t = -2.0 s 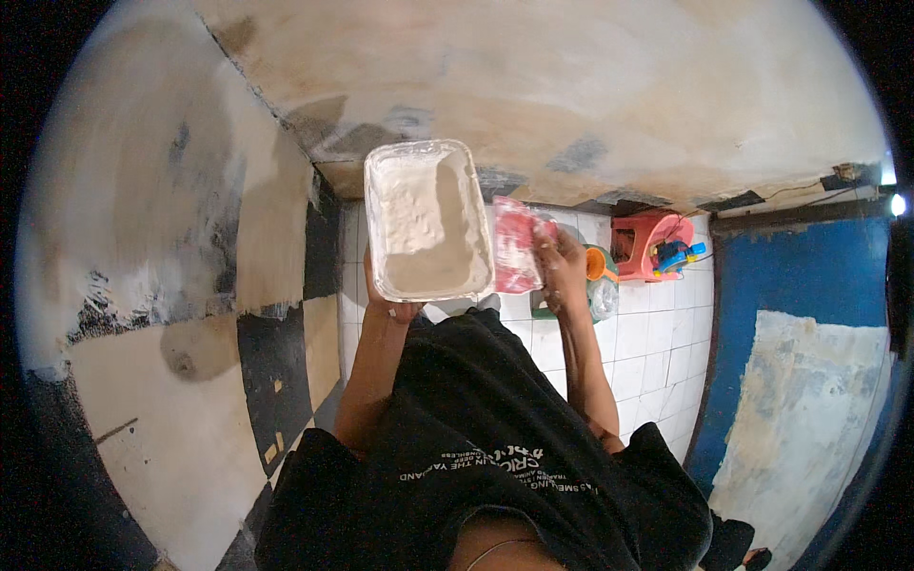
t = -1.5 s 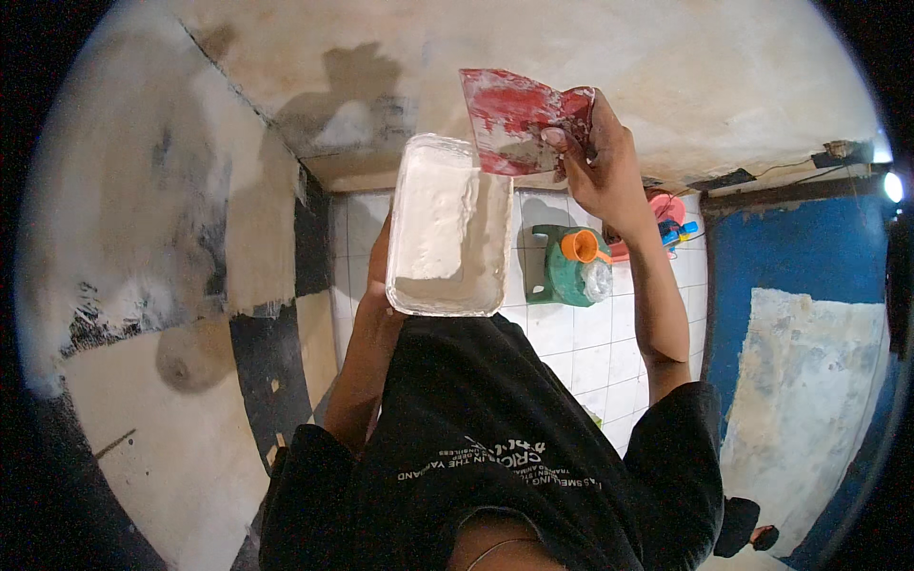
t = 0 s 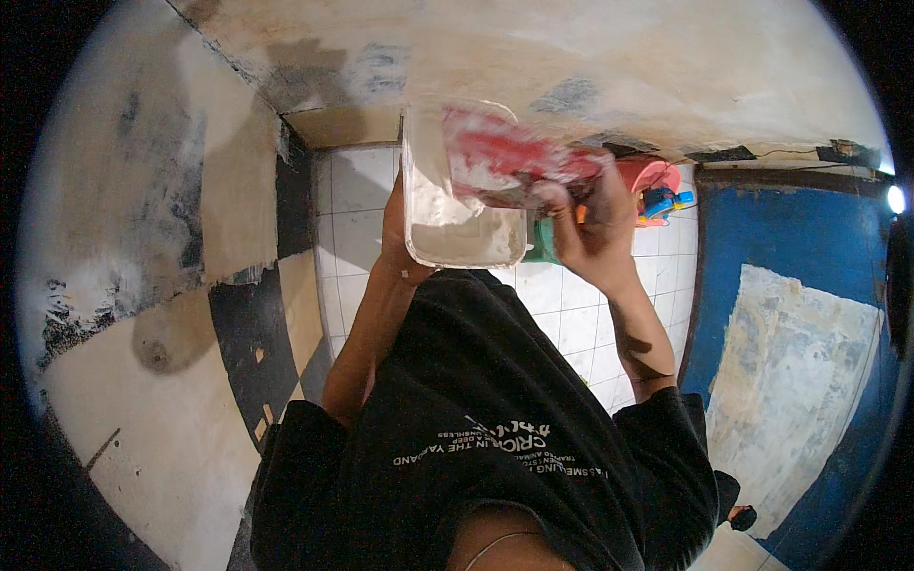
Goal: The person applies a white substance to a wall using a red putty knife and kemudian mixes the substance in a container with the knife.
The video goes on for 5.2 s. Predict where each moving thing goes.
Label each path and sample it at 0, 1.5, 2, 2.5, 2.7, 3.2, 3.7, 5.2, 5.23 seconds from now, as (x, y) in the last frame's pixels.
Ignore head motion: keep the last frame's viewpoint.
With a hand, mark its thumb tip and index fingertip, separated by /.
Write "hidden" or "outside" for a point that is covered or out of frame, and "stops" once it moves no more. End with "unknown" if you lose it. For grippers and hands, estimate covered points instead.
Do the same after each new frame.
rectangular plastic tub of white putty: (463, 188) (449, 182) (445, 186) (472, 199) (466, 197) (443, 189) (467, 202) stops
red putty knife: (514, 161) (520, 184) (523, 210) (517, 219) (524, 247) (609, 218) (530, 149) (474, 177) (478, 174)
left hand: (405, 163)/(453, 145) (388, 181)/(430, 151) (390, 202)/(431, 156) (421, 188)/(461, 175) (418, 186)/(454, 171) (383, 176)/(429, 153) (407, 174)/(463, 170) (410, 176)/(467, 151) (410, 176)/(468, 150)
right hand: (548, 179)/(559, 163) (548, 191)/(549, 170) (558, 208)/(552, 207) (556, 229)/(558, 216) (560, 263)/(567, 232) (637, 219)/(643, 199) (562, 164)/(562, 150) (495, 174)/(507, 169) (497, 171)/(510, 168)

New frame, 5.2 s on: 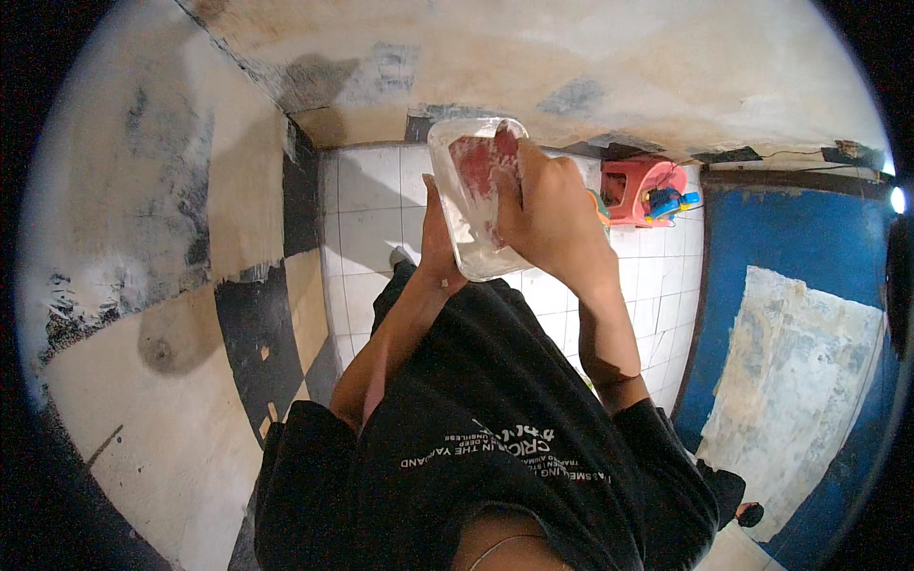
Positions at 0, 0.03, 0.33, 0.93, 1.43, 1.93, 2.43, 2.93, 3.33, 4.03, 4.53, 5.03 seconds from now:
rectangular plastic tub of white putty: (483, 197) (482, 198) (478, 195) (476, 193) (472, 191) (463, 190) stops
red putty knife: (486, 176) (491, 173) (479, 177) (497, 171) (473, 172) (465, 180) (467, 180) (492, 166) (460, 179) (479, 174) (490, 149) (502, 181)
left hand: (421, 174)/(478, 150) (421, 174)/(478, 149) (416, 173)/(473, 146) (415, 174)/(472, 154) (415, 169)/(470, 149) (404, 171)/(459, 147) (402, 170)/(458, 147) (401, 175)/(456, 151) (399, 171)/(454, 145) (408, 172)/(461, 151) (413, 178)/(460, 157) (409, 182)/(456, 162)
right hand: (508, 173)/(519, 168) (509, 170)/(522, 167) (496, 170)/(512, 169) (508, 167)/(521, 167) (487, 165)/(499, 163) (479, 180)/(490, 175) (483, 179)/(491, 171) (504, 162)/(515, 156) (475, 182)/(485, 174) (492, 173)/(503, 166) (512, 165)/(507, 136) (511, 173)/(521, 167)

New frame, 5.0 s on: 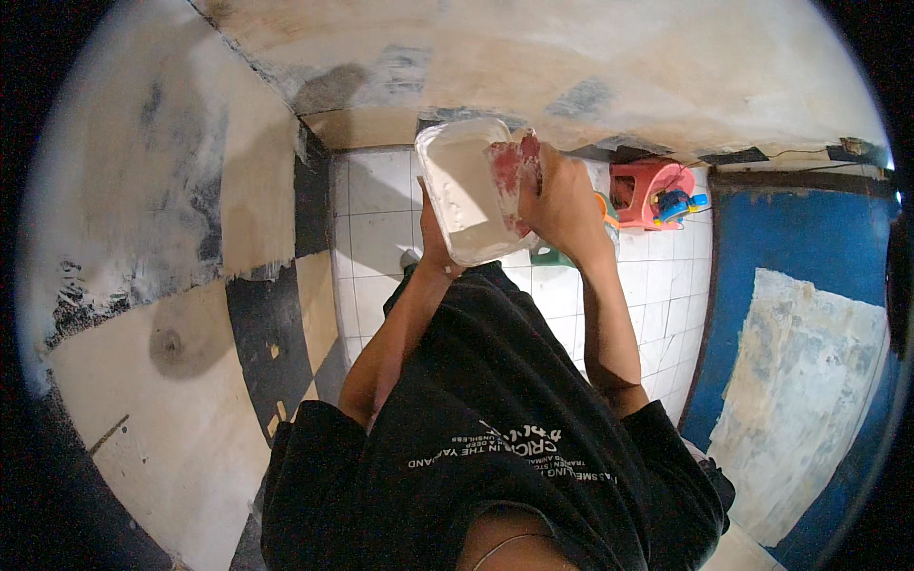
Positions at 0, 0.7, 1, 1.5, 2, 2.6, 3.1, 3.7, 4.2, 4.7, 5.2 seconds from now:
rectangular plastic tub of white putty: (476, 191) (480, 194) (476, 200) (467, 193) (470, 195) (479, 201) (479, 202) (478, 200) (485, 206) stops
red putty knife: (513, 177) (499, 173) (487, 180) (477, 184) (505, 174) (482, 185) (494, 194) (513, 184) (506, 186) (493, 179) (482, 154)
left hand: (421, 180)/(467, 161) (428, 175)/(476, 155) (433, 180)/(473, 157) (419, 176)/(459, 158) (419, 172)/(472, 153) (426, 179)/(476, 161) (440, 183)/(481, 166) (431, 178)/(478, 161) (437, 183)/(486, 168) (443, 181)/(482, 167) (446, 181)/(480, 169)
right hand: (521, 169)/(531, 164) (511, 169)/(518, 166) (498, 175)/(506, 169) (495, 180)/(502, 173) (515, 174)/(524, 169) (499, 185)/(508, 180) (513, 189)/(520, 185) (522, 187)/(532, 184) (510, 184)/(518, 170) (500, 181)/(505, 163) (488, 161)/(497, 152)

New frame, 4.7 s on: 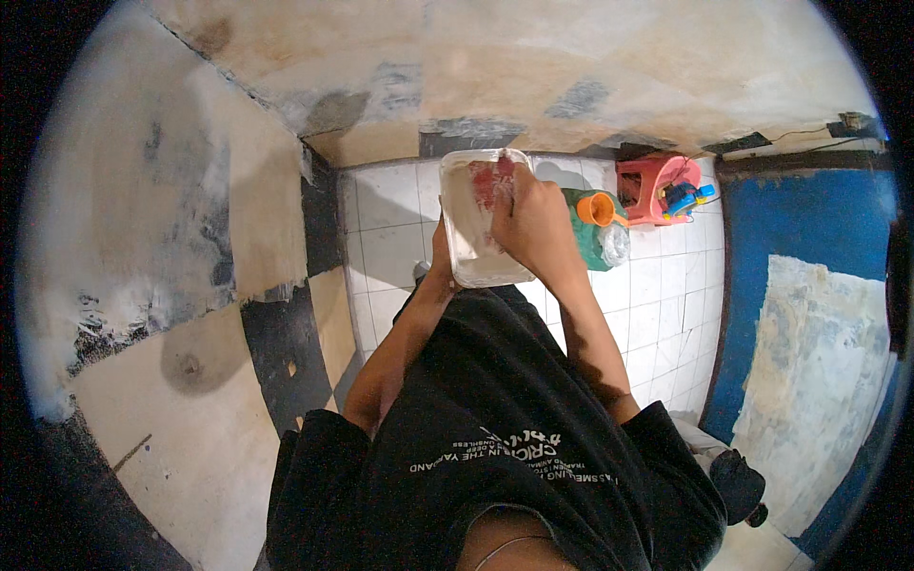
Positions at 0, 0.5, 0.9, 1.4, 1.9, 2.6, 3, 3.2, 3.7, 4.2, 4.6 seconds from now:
rectangular plastic tub of white putty: (488, 217) (490, 218) (493, 222) (485, 216) (489, 220) (474, 206) (474, 202) (472, 204) (477, 209) stops
red putty knife: (490, 193) (476, 169) (471, 152) (480, 166) (485, 170) (485, 171) (480, 193) (483, 193) (502, 178) (467, 200) (494, 168)
left hand: (443, 196)/(481, 179) (447, 195)/(479, 181) (463, 197)/(483, 188) (447, 193)/(477, 186) (453, 195)/(483, 185) (439, 197)/(463, 179) (428, 194)/(465, 170) (430, 193)/(465, 169) (429, 193)/(471, 173) (434, 198)/(468, 175) (430, 190)/(475, 165)
right hand: (496, 194)/(501, 176) (482, 175)/(490, 165) (497, 169)/(486, 146) (503, 181)/(484, 154) (505, 177)/(493, 155) (502, 173)/(504, 158) (497, 189)/(501, 183) (496, 194)/(504, 188) (507, 176)/(517, 177) (483, 209)/(492, 195) (503, 186)/(510, 171)

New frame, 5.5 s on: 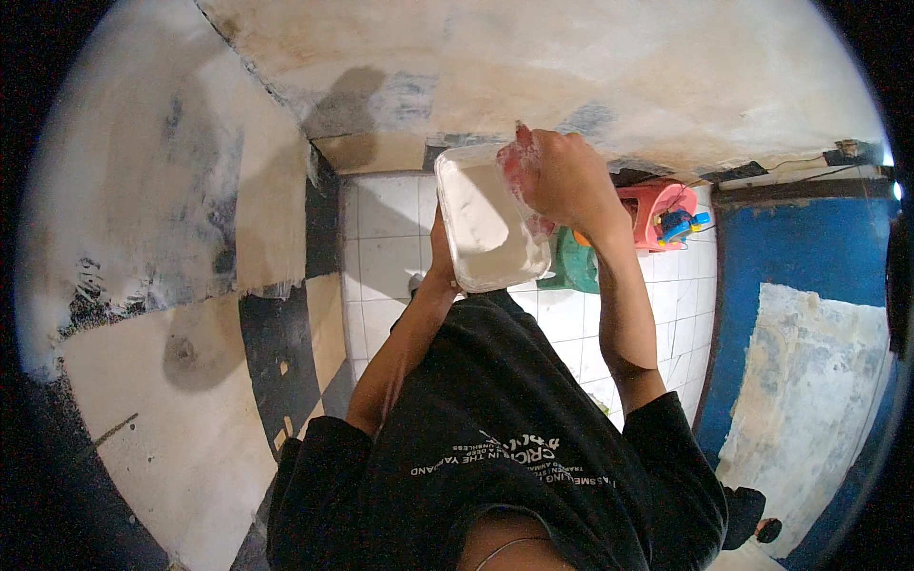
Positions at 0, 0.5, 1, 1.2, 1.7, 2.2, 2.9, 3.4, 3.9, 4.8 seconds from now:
rectangular plastic tub of white putty: (491, 217) (484, 213) (489, 219) (491, 220) (495, 226) (477, 212) (480, 203) (472, 211) (475, 212) (482, 202)
red putty knife: (521, 171) (511, 169) (497, 168) (500, 174) (499, 180) (476, 211) (508, 197) (527, 213) (515, 226) (564, 201)
left hand: (440, 192)/(483, 179) (436, 189)/(473, 179) (450, 180)/(480, 170) (452, 184)/(485, 176) (464, 185)/(492, 177) (435, 183)/(473, 177) (433, 179)/(474, 168) (425, 198)/(464, 173) (421, 202)/(461, 177) (450, 222)/(458, 178)
right hand: (518, 158)/(526, 151) (518, 156)/(529, 153) (511, 157)/(515, 148) (513, 159)/(517, 150) (515, 172)/(506, 156) (492, 212)/(485, 196) (530, 204)/(532, 188) (543, 215)/(545, 211) (532, 231)/(534, 225) (575, 214)/(577, 208)

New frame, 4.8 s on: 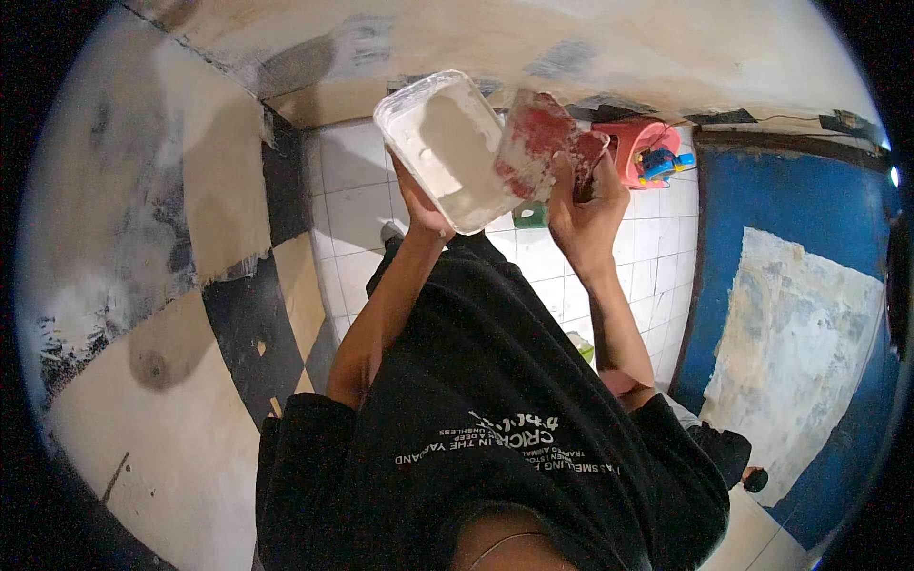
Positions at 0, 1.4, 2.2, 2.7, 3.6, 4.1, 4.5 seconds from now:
rectangular plastic tub of white putty: (448, 151) (466, 155) (461, 154) (457, 153) (460, 158) (456, 166) (463, 168)
red putty knife: (546, 148) (534, 141) (518, 138) (523, 137) (509, 124) (494, 145) (487, 131)
left hand: (411, 180)/(419, 124) (398, 159)/(444, 117) (400, 177)/(427, 123) (414, 182)/(422, 130) (394, 140)/(447, 110) stops
right hand: (559, 163)/(562, 156) (550, 147)/(552, 137) (541, 138)/(540, 125) (544, 140)/(543, 128) (533, 136)/(533, 113) (512, 152)/(517, 136) (497, 137)/(484, 111)

